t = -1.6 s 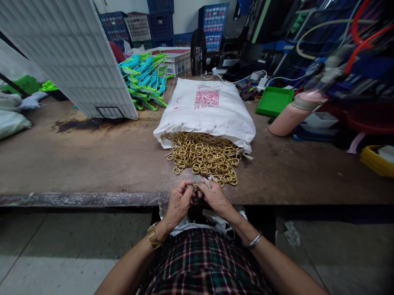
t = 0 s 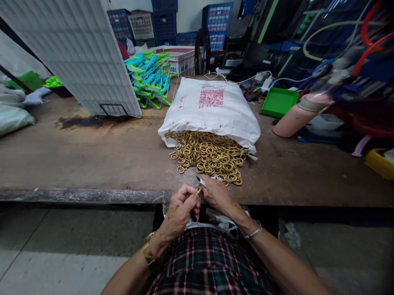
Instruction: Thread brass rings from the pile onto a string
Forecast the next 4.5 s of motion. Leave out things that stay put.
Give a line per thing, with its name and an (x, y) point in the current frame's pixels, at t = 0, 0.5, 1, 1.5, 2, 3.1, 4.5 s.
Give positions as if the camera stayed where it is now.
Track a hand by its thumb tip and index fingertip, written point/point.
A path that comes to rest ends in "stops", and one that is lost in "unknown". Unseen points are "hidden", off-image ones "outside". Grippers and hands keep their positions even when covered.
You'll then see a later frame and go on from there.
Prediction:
handful of brass rings: (198, 191) (191, 191) (189, 192) (190, 193) (190, 194) (190, 194) (187, 200)
left hand: (197, 192)/(195, 196) (188, 184)/(191, 191) (188, 188)/(187, 194) (189, 191)/(188, 190) (192, 188)/(192, 192) (192, 189)/(192, 195) (185, 195)/(185, 203)
right hand: (204, 188)/(201, 187) (192, 187)/(192, 198) (191, 187)/(192, 195) (193, 188)/(192, 189) (192, 183)/(195, 194) (192, 186)/(194, 192) (200, 191)/(196, 189)

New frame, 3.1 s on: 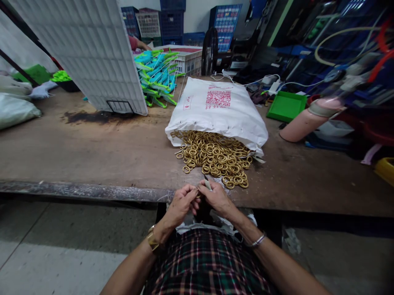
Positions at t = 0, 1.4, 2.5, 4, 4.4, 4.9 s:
small white-handled knife: (207, 183) (201, 186) (205, 182) (206, 181) (201, 189) (197, 189)
handful of brass rings: (197, 194) (195, 200) (189, 194) (194, 190) (192, 189) (190, 191)
left hand: (199, 189)/(198, 195) (193, 195)/(193, 203) (191, 181)/(193, 184) (197, 188)/(197, 193) (194, 186)/(194, 192) (193, 190)/(192, 198)
right hand: (199, 186)/(201, 192) (205, 192)/(201, 189) (202, 183)/(199, 181) (197, 181)/(199, 188) (198, 190)/(198, 196) (201, 191)/(196, 190)

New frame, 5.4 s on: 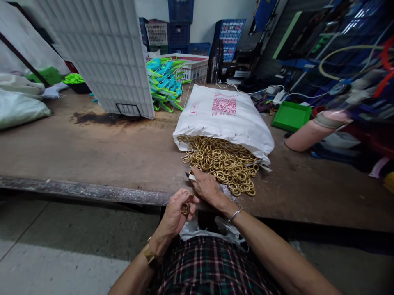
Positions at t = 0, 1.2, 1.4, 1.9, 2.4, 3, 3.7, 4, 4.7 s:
small white-handled knife: (191, 177) (219, 187) (220, 187) (223, 188) (225, 189) (211, 196) (219, 178) (220, 177) (223, 185)
handful of brass rings: (186, 207) (208, 195) (209, 195) (214, 196) (209, 198) (210, 196) (199, 206) (199, 205) (209, 187)
left hand: (190, 191)/(190, 197) (208, 189)/(207, 196) (211, 190)/(210, 196) (218, 192)/(215, 200) (214, 190)/(211, 196) (211, 192)/(208, 200) (205, 193)/(204, 196) (203, 192)/(203, 196) (211, 184)/(208, 188)
right hand: (194, 180)/(191, 172) (211, 186)/(211, 196) (211, 187)/(213, 199) (215, 189)/(215, 196) (217, 189)/(215, 195) (216, 202)/(209, 199) (220, 180)/(220, 176) (222, 180)/(218, 178) (215, 183)/(215, 191)

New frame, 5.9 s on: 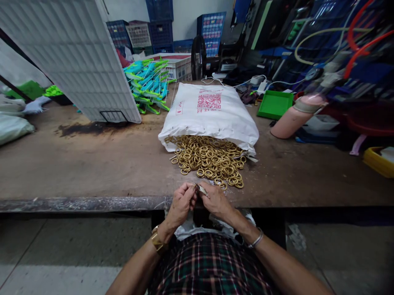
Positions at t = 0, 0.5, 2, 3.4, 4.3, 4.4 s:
small white-handled knife: (202, 190) (200, 185) (207, 180) (202, 181) (195, 189) (196, 189)
left hand: (195, 186)/(195, 192) (198, 193)/(197, 201) (196, 195)/(200, 188) (192, 187)/(192, 193) (188, 184)/(187, 187) (188, 184)/(187, 187)
right hand: (202, 192)/(199, 195) (202, 192)/(198, 190) (200, 184)/(202, 186) (192, 184)/(194, 190) (200, 191)/(194, 190) (200, 192)/(195, 190)

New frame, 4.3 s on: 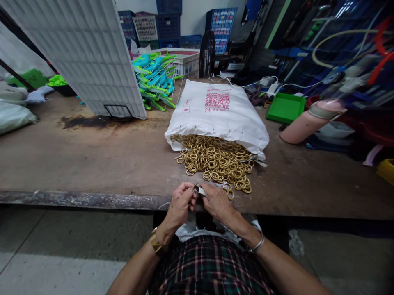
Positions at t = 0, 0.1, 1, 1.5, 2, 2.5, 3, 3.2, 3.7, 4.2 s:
small white-handled knife: (201, 191) (201, 191) (205, 178) (207, 177) (207, 187) (209, 186) (208, 184) (209, 185) (203, 192) (202, 195)
handful of brass rings: (195, 190) (195, 190) (189, 207) (186, 203) (190, 200) stops
left hand: (195, 186)/(194, 189) (195, 186)/(193, 189) (194, 190)/(197, 197) (190, 188)/(190, 191) (195, 185)/(196, 185) (197, 189)/(198, 195) (199, 189)/(200, 196) (199, 191)/(199, 196) (195, 190)/(196, 196) (197, 192)/(197, 201)
right hand: (205, 194)/(199, 192) (205, 194)/(200, 191) (209, 180)/(208, 175) (211, 180)/(208, 176) (201, 187)/(201, 186) (199, 184)/(202, 191) (201, 185)/(202, 191) (201, 184)/(202, 190) (205, 196)/(200, 198) (205, 199)/(199, 199)

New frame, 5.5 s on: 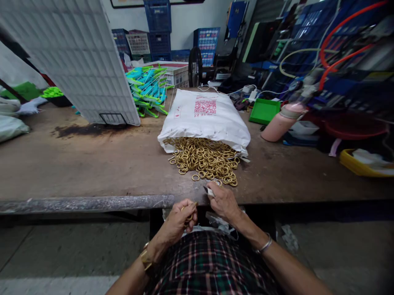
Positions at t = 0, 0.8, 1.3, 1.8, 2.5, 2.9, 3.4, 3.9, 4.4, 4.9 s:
small white-handled knife: (209, 192) (223, 188) (219, 188) (219, 190) (219, 191) (209, 222) (227, 228) (230, 202) (220, 191) (214, 190)
brass ring piece: hidden hidden hidden hidden hidden (201, 225) (209, 219) (218, 213) (209, 199) (205, 198)
left hand: (195, 205)/(194, 214) (200, 212)/(198, 215) (205, 225)/(203, 233) (222, 229)/(221, 223) (230, 235)/(231, 224) unknown
right hand: (212, 194)/(206, 190) (220, 191)/(222, 184) (222, 189)/(220, 181) (226, 193)/(218, 182) (224, 196)/(217, 184) (204, 223)/(199, 224) (224, 232)/(222, 233) (218, 207)/(218, 204) (210, 192)/(207, 195) (206, 193)/(206, 198)

